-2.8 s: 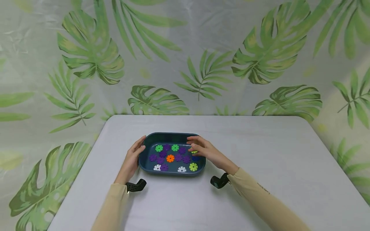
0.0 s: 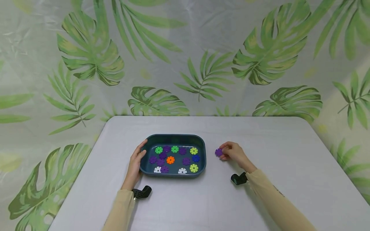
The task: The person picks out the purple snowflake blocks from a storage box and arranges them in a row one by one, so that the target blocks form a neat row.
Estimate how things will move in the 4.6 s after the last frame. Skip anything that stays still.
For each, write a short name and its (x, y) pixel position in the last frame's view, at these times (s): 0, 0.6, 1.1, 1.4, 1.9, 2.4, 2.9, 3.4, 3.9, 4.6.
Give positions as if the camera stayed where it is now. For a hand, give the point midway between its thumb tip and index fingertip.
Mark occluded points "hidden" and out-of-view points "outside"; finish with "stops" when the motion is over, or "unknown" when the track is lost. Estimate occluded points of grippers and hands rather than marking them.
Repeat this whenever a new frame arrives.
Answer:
purple snowflake block: (186, 161) (186, 161) (186, 161) (186, 160) (184, 160) (186, 155) (221, 149) (227, 155) stops
right hand: (224, 149) (213, 141) (186, 150) (185, 154) (185, 158) (189, 150) (224, 146) (230, 150) (201, 138) (183, 146)

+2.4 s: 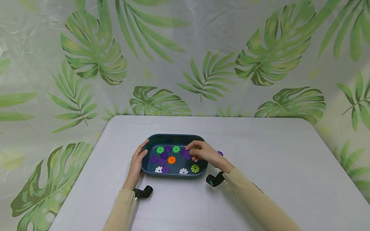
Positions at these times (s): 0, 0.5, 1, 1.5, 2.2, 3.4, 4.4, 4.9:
purple snowflake block: (188, 155) (223, 150) (229, 155) stops
purple snowflake block: (183, 151) (183, 151) (183, 151) (183, 151) (184, 151) (201, 147) (239, 156) (240, 156)
right hand: (191, 150) (225, 147) (232, 150) (202, 138) (184, 146) (203, 142) (239, 148) (195, 147)

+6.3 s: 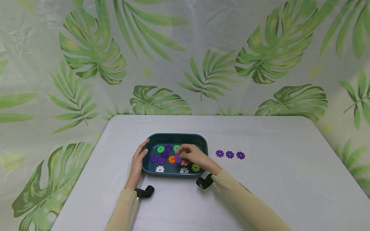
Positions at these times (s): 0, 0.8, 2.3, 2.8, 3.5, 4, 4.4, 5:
purple snowflake block: (178, 158) (243, 151) (251, 156) stops
purple snowflake block: (165, 155) (165, 155) (165, 155) (164, 155) (166, 155) (192, 145) (235, 145) (263, 156)
right hand: (181, 154) (245, 146) (175, 146) (167, 149) (169, 150) (194, 140) (237, 141) (264, 152)

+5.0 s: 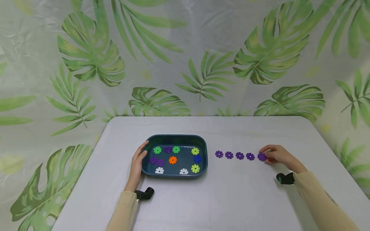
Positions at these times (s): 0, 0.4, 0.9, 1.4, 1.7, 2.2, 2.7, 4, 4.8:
purple snowflake block: (160, 163) (160, 163) (160, 163) (160, 163) (160, 163) (158, 163) (163, 158) (263, 149) (273, 158)
right hand: (263, 153) (246, 145) (192, 143) (163, 154) (162, 156) (160, 158) (165, 154) (264, 146) (255, 142)

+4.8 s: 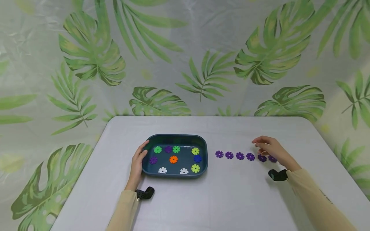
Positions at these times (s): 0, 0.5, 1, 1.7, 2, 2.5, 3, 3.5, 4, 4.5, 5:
purple snowflake block: (168, 150) (168, 150) (168, 150) (167, 153) (167, 154) (179, 145) (226, 139) (276, 150) (283, 158) stops
right hand: (256, 142) (203, 136) (172, 143) (168, 151) (169, 151) (182, 141) (228, 136) (275, 147) (284, 152) (243, 140) (189, 141)

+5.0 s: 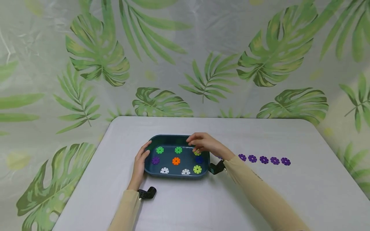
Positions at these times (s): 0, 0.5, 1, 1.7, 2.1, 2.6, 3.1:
purple snowflake block: (156, 160) (156, 160) (155, 161) (165, 156) (181, 148) (220, 143) (265, 151)
right hand: (191, 142) (164, 152) (157, 157) (166, 151) (183, 144) (221, 139) (266, 147)

